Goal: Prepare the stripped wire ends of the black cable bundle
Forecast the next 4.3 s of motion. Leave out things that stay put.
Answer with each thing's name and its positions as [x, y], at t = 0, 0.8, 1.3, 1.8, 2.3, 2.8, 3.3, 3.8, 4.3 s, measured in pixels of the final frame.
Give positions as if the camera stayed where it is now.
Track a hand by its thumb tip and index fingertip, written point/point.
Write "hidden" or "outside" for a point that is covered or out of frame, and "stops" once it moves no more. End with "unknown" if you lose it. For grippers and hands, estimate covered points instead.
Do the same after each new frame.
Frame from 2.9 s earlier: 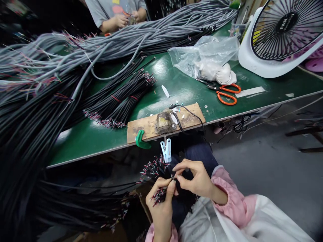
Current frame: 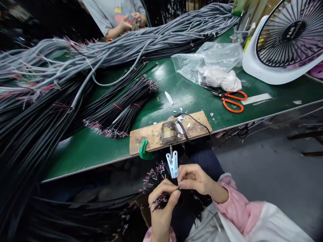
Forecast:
black cable bundle with stripped ends: [166, 192] [159, 184] [158, 182] [163, 193] [173, 196] [170, 191] [155, 230] [160, 201] [163, 198]
left hand: [179, 188]/[178, 197] [173, 182]/[173, 187] [175, 182]/[174, 187] [178, 188]/[178, 195] [180, 214]/[180, 205] [176, 196]/[178, 200] [195, 221]/[193, 228] [165, 193]/[172, 185] [171, 192]/[178, 181]
right hand: [179, 187]/[179, 188] [174, 152]/[164, 169] [179, 151]/[170, 169] [180, 192]/[175, 188] [181, 177]/[184, 182] [180, 180]/[177, 180] [162, 210]/[159, 218] [167, 202]/[167, 199] [173, 194]/[173, 199]

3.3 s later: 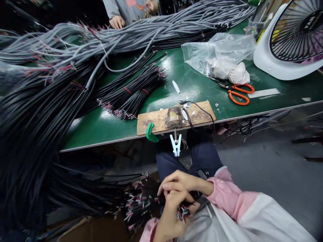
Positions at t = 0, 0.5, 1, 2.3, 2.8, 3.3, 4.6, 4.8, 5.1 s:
black cable bundle with stripped ends: [156, 202] [162, 178] [165, 176] [163, 175] [164, 177] [162, 177] [166, 184] [167, 184] [167, 182]
left hand: [192, 199]/[190, 205] [167, 171]/[173, 167] [172, 172]/[179, 165] [176, 171]/[178, 179] [179, 173]/[180, 180] [178, 175]/[180, 184] [180, 178]/[181, 184] stops
right hand: [163, 186]/[160, 194] [169, 178]/[168, 177] [174, 173]/[174, 177] [179, 168]/[178, 173] [176, 168]/[179, 173] [179, 173]/[180, 177] [185, 169]/[182, 171] [185, 177]/[182, 175] [182, 179]/[180, 176]

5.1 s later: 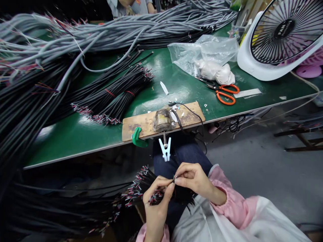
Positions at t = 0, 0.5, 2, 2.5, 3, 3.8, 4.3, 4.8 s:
black cable bundle with stripped ends: [157, 188] [157, 179] [141, 174] [142, 176] [152, 191] [151, 197] [150, 187] [145, 195]
left hand: [174, 183]/[174, 188] [173, 177]/[171, 186] [167, 166]/[168, 170] [168, 169]/[168, 173] [175, 181]/[178, 183] [164, 204]/[169, 201] [164, 181]/[166, 184] [143, 179]/[140, 181]
right hand: [174, 183]/[172, 180] [172, 173]/[173, 176] [168, 139]/[158, 154] [176, 145]/[168, 160] [175, 174]/[179, 180] [168, 162]/[171, 165] [160, 171]/[160, 173] [179, 166]/[181, 167]

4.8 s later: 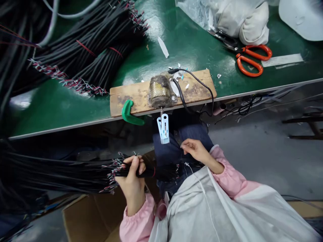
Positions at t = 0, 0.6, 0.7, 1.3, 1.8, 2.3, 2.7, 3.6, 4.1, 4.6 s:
black cable bundle with stripped ends: [144, 171] [140, 167] [142, 163] [146, 160] [149, 157] [147, 157] [149, 157] [152, 159] stops
left hand: [140, 157]/[138, 159] [149, 155]/[151, 158] [156, 155]/[160, 158] [163, 152]/[165, 157] [168, 152]/[169, 158] [169, 151]/[172, 156] [167, 153]/[169, 160] stops
right hand: [179, 146]/[181, 147] [174, 152]/[175, 154] [168, 158]/[167, 156] [170, 147]/[169, 151] [170, 146]/[167, 150] [174, 145]/[171, 150] [171, 146]/[167, 150] [172, 151]/[169, 154] stops

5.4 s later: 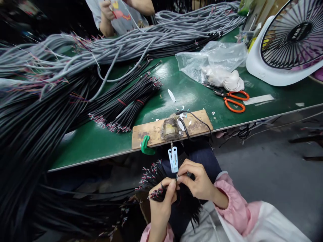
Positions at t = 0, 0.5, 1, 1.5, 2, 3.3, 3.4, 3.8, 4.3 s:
black cable bundle with stripped ends: [161, 184] [152, 185] [154, 181] [153, 184] [167, 183] [166, 186] [166, 186] [165, 184] [162, 181]
left hand: [175, 181]/[177, 190] [172, 179]/[171, 186] [175, 174]/[175, 182] [175, 179]/[175, 188] [183, 185]/[183, 196] [178, 189]/[178, 198] [178, 188]/[178, 197] [179, 186]/[179, 194] [177, 181]/[177, 189]
right hand: [176, 179]/[177, 183] [173, 150]/[167, 162] [173, 150]/[167, 164] [182, 154]/[176, 166] [174, 185]/[175, 189] [182, 181]/[181, 187] [182, 182]/[182, 188] [174, 182]/[176, 184] [179, 179]/[179, 182]

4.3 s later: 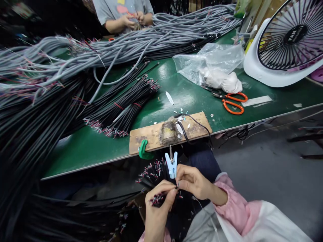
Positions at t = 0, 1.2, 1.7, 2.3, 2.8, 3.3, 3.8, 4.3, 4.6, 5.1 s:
black cable bundle with stripped ends: [161, 187] [155, 186] [164, 193] [162, 200] [165, 192] [165, 191] [165, 189] [164, 207] [150, 196] [147, 193]
left hand: [177, 186]/[177, 195] [175, 182]/[175, 188] [182, 194]/[182, 205] [176, 197]/[177, 206] [179, 194]/[178, 198] [175, 195]/[178, 204] [176, 194]/[179, 202] [194, 213]/[199, 217] [176, 189]/[176, 196] [171, 184]/[171, 188]
right hand: [178, 185]/[179, 187] [182, 152]/[173, 168] [170, 199]/[170, 197] [177, 190]/[179, 193] [179, 188]/[179, 192] [175, 198]/[174, 195] [177, 199]/[178, 199] [160, 196]/[157, 200] [177, 158]/[161, 177] [173, 158]/[172, 171]

